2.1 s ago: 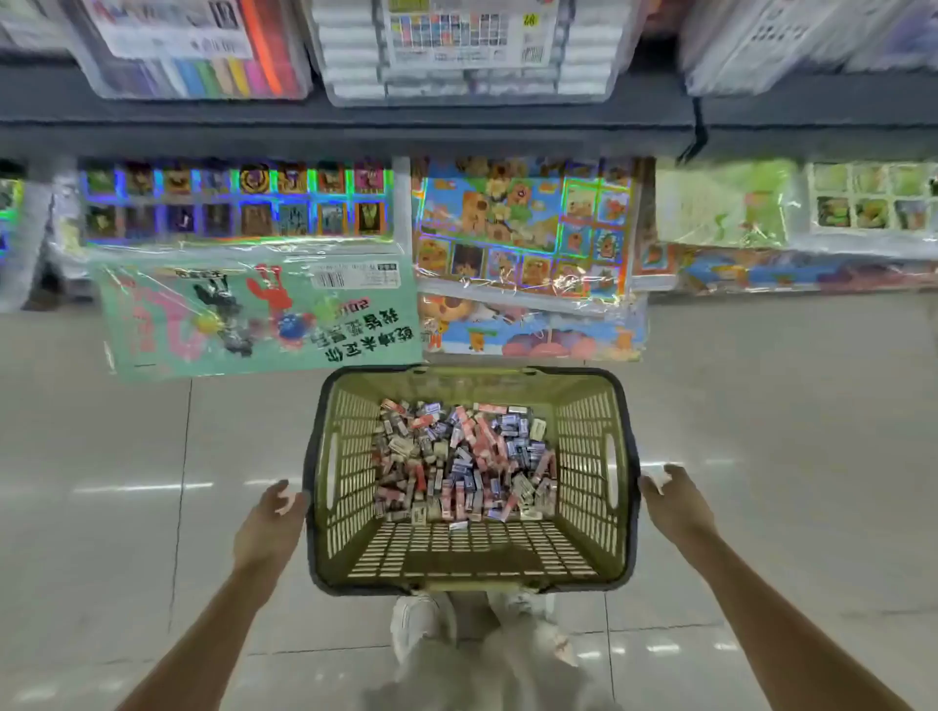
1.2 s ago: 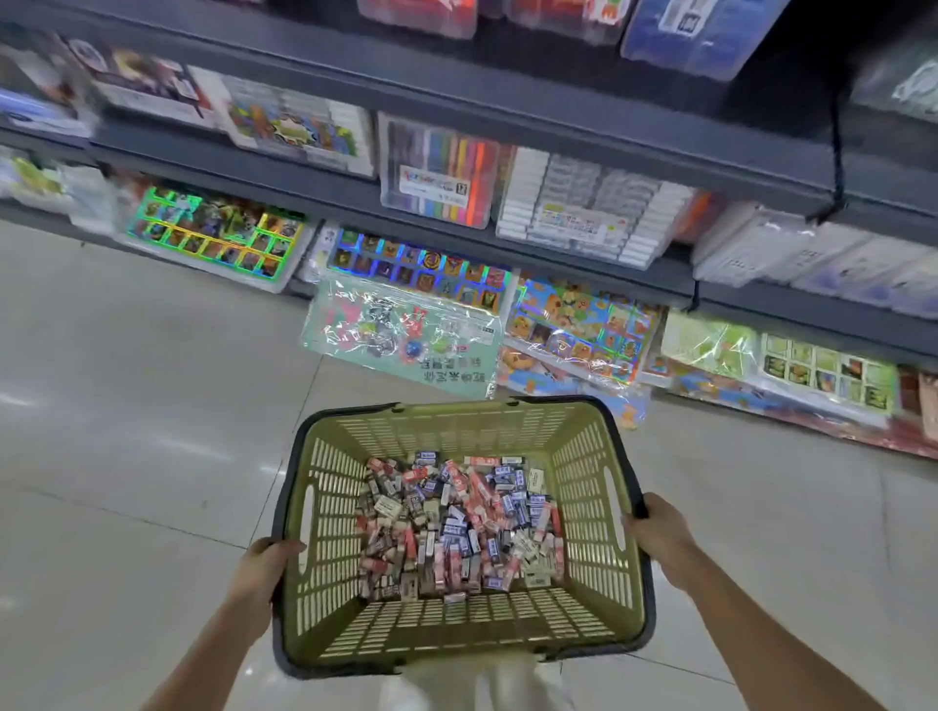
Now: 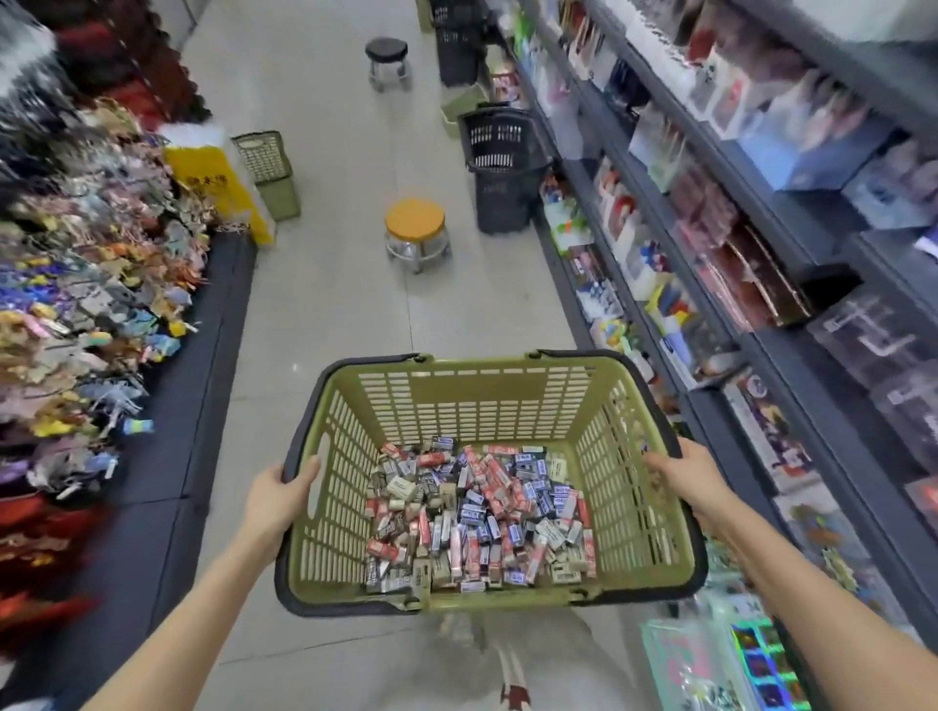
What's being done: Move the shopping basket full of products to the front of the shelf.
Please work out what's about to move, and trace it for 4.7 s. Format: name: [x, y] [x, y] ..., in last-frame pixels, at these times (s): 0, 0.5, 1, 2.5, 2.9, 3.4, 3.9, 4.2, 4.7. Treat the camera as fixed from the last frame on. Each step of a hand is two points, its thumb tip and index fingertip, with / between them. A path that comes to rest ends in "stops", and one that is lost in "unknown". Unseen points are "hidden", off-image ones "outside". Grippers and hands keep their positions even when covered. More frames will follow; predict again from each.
green shopping basket: [488, 484] [458, 245] [374, 139] outside outside outside outside outside outside
left hand: [321, 454]/[319, 468] [337, 243]/[335, 263] [273, 128]/[269, 152] outside outside outside outside outside outside
right hand: [644, 454]/[639, 445] [558, 210]/[558, 209] [455, 117]/[454, 121] outside outside outside outside outside outside

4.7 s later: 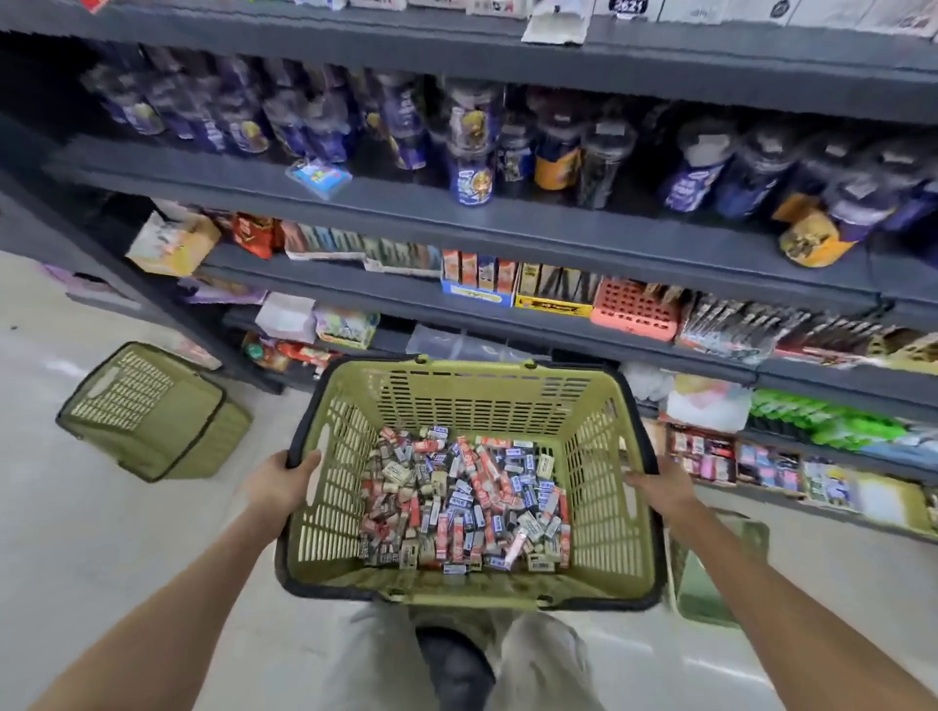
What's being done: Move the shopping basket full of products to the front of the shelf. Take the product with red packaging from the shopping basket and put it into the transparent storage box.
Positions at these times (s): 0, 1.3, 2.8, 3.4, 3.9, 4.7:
red-wrapped eraser: hidden hidden hidden [490, 448] [447, 433] [441, 426]
left hand: [319, 447]/[310, 465] [384, 436]/[371, 445] [424, 423]/[429, 405] [448, 426]/[450, 416] [468, 432]/[472, 436] [464, 431]/[463, 431]
right hand: [621, 474]/[628, 470] [564, 492]/[570, 488] [468, 477]/[493, 443] [485, 458]/[485, 449] [454, 456]/[458, 426] [485, 493]/[495, 488]

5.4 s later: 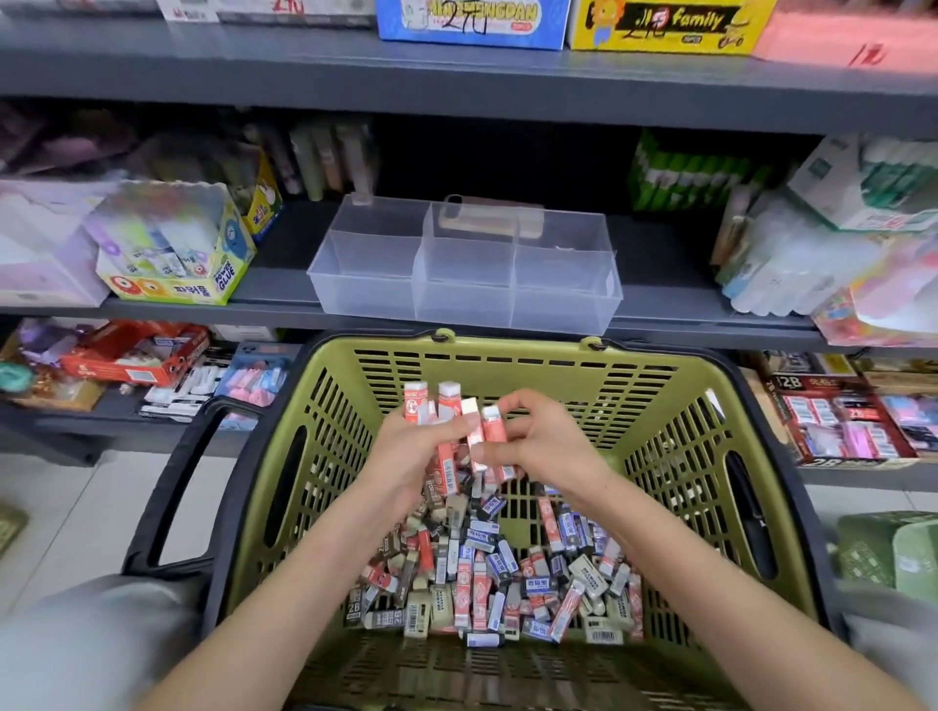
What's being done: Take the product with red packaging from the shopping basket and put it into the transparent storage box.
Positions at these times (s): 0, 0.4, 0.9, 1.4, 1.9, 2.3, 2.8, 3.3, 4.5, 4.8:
transparent divided storage box: [466, 265] [466, 265] [534, 278] [538, 262] stops
red-wrapped eraser: [497, 441] [540, 261] [593, 259] [508, 274] [496, 256] stops
red-wrapped eraser: [473, 432] [337, 277] [364, 299] [381, 257] [432, 248] [508, 211] [514, 277] hidden [508, 262] [508, 262]
red-wrapped eraser: [450, 408] [308, 259] [344, 276] [350, 248] [403, 237] [425, 251] [433, 272] [454, 267] [521, 268] [521, 268]
red-wrapped eraser: [447, 468] [319, 318] [338, 322] [365, 287] [408, 280] [432, 287] [422, 303] [436, 300] [466, 272] [480, 255]
red-wrapped eraser: [416, 409] [280, 262] [312, 263] [314, 248] [363, 229] [385, 238] [389, 251] [404, 247] [402, 252] [414, 246]
left hand: [485, 421]/[470, 411] [336, 260]/[314, 253] [368, 286]/[356, 274] [373, 246]/[381, 237] [429, 233]/[426, 226] [442, 225]/[446, 241] [446, 248]/[439, 259] [465, 247]/[451, 262] [459, 247]/[452, 250] [472, 235]/[471, 244]
right hand: [466, 456]/[486, 415] [532, 255]/[540, 254] [584, 241]/[587, 248] [496, 253]/[524, 263] [479, 210]/[472, 226] [514, 208]/[514, 197] [527, 263]/[523, 261] [486, 205]/[477, 230] [496, 216]/[510, 250] [478, 272]/[483, 269]

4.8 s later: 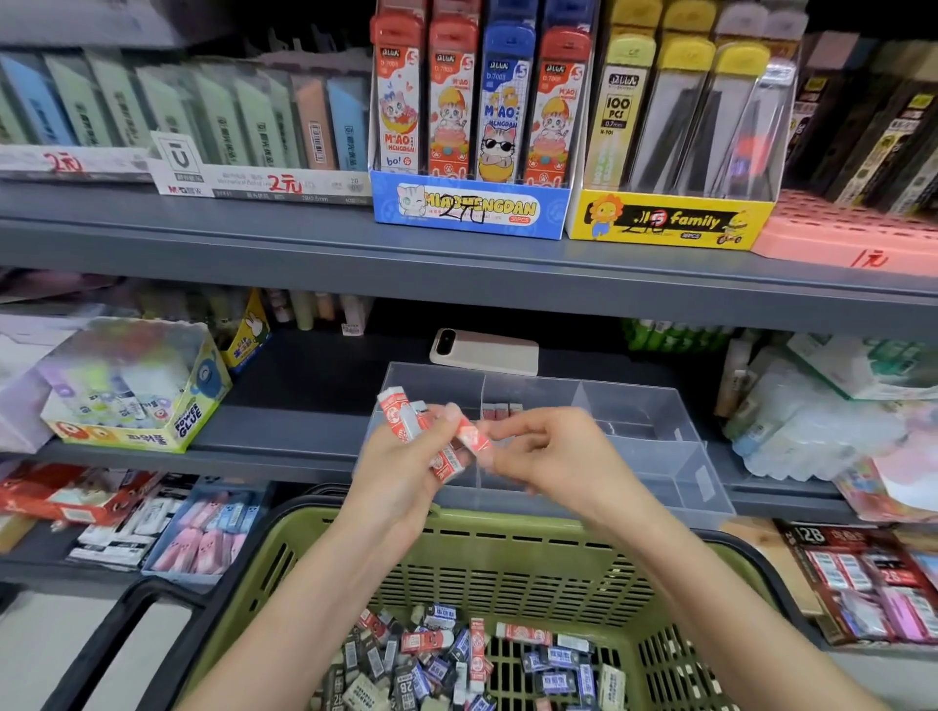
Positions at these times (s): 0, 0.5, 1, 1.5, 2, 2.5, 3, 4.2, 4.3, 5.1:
red-wrapped eraser: [472, 437] [533, 426] stops
red-wrapped eraser: hidden [436, 466] [450, 453] [530, 402] [562, 429] stops
red-wrapped eraser: [399, 416] [405, 434] [417, 430] [462, 419] [466, 406] [495, 400] [557, 379] [553, 432] stops
left hand: [463, 408]/[462, 411] [446, 420]/[453, 425] [458, 417]/[475, 414] [501, 402]/[510, 417] [470, 387]/[474, 399] [498, 369]/[503, 389] [528, 375]/[529, 394] [483, 478]/[484, 465] [466, 552]/[468, 539] [486, 648]/[470, 662]
right hand: [468, 452]/[475, 442] [541, 409]/[553, 399] [536, 391]/[543, 401] [533, 386]/[531, 386] [558, 399]/[555, 393] [564, 385]/[558, 378] [566, 367]/[560, 360] [575, 452]/[566, 453] [568, 543]/[561, 547] outside/[563, 707]

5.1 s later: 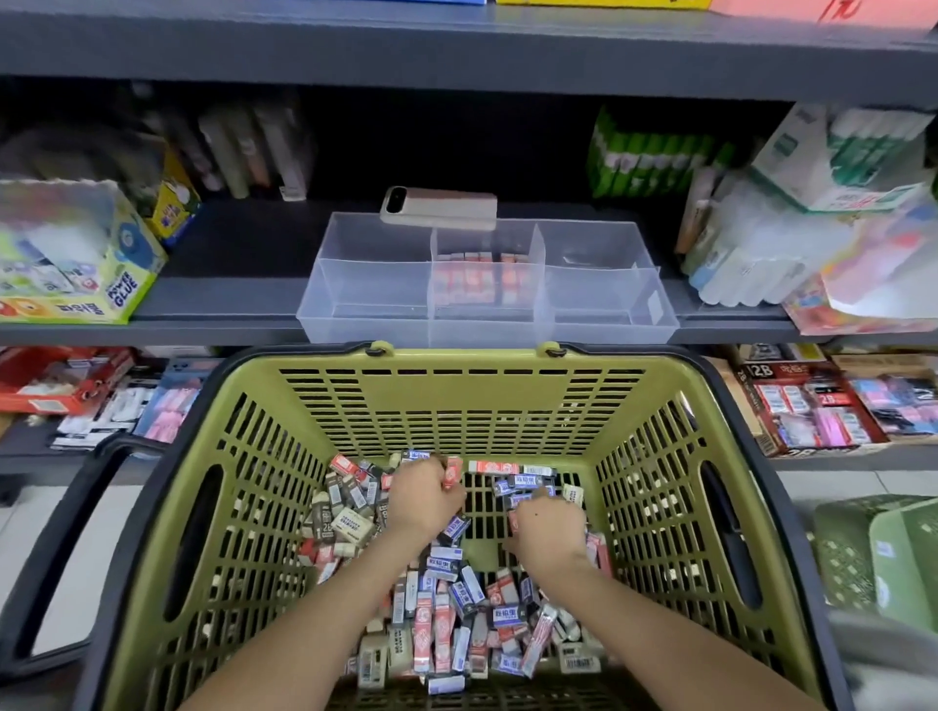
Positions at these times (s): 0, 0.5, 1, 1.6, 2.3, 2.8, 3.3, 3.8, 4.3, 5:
bunch of red-wrapped erasers: [450, 472] [419, 484] [373, 500] [377, 508] [367, 487] [377, 493] [377, 497] [405, 528] [402, 505] [408, 509]
left hand: [458, 481]/[444, 492] [450, 467]/[449, 475] [400, 504]/[396, 490] [406, 467]/[406, 481] [410, 465]/[397, 465] [420, 476]/[406, 474] [426, 485]/[414, 480] [444, 508]/[447, 511] [432, 493]/[434, 484] [450, 514]/[445, 490]
right hand: [521, 528]/[529, 520] [439, 484]/[426, 473] [485, 487]/[492, 500] [455, 494]/[461, 509] [398, 624]/[448, 621] [438, 606]/[452, 605] [432, 617]/[435, 596] [426, 512]/[424, 475] [472, 614]/[505, 589] [465, 498]/[467, 482]

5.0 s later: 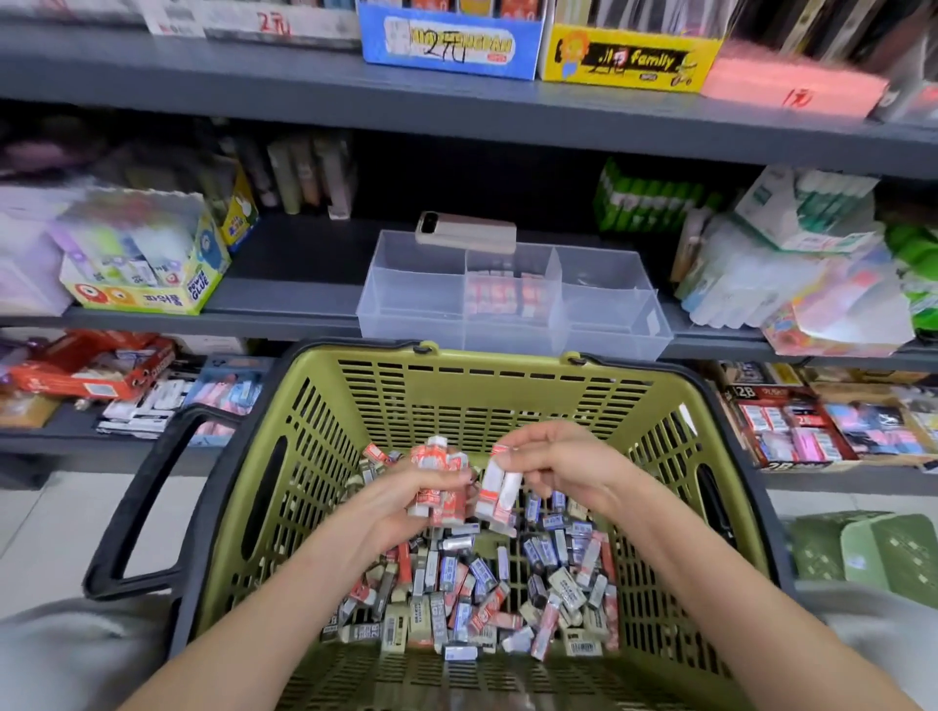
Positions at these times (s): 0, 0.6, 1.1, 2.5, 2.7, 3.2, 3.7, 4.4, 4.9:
bunch of red-wrapped erasers: [440, 481] [445, 382] [418, 260] [424, 259] [423, 259] [422, 262] [425, 262] [422, 263] [411, 254]
red-wrapped eraser: [506, 495] [502, 380] [554, 260] [522, 282] [525, 275] [515, 279] [523, 286] stops
left hand: [478, 483]/[470, 469] [494, 389]/[480, 357] [452, 255]/[438, 239] [449, 257]/[439, 236] [447, 256]/[440, 239] [447, 258]/[437, 240] [448, 259]/[440, 243] [448, 258]/[437, 244] [436, 247]/[421, 226]
right hand: [492, 469]/[493, 458] [491, 351]/[490, 342] [564, 241]/[561, 226] [519, 246]/[501, 245] [529, 242]/[510, 239] [507, 250]/[494, 264] [519, 263]/[519, 255] [513, 260]/[519, 261] [518, 263]/[499, 268]

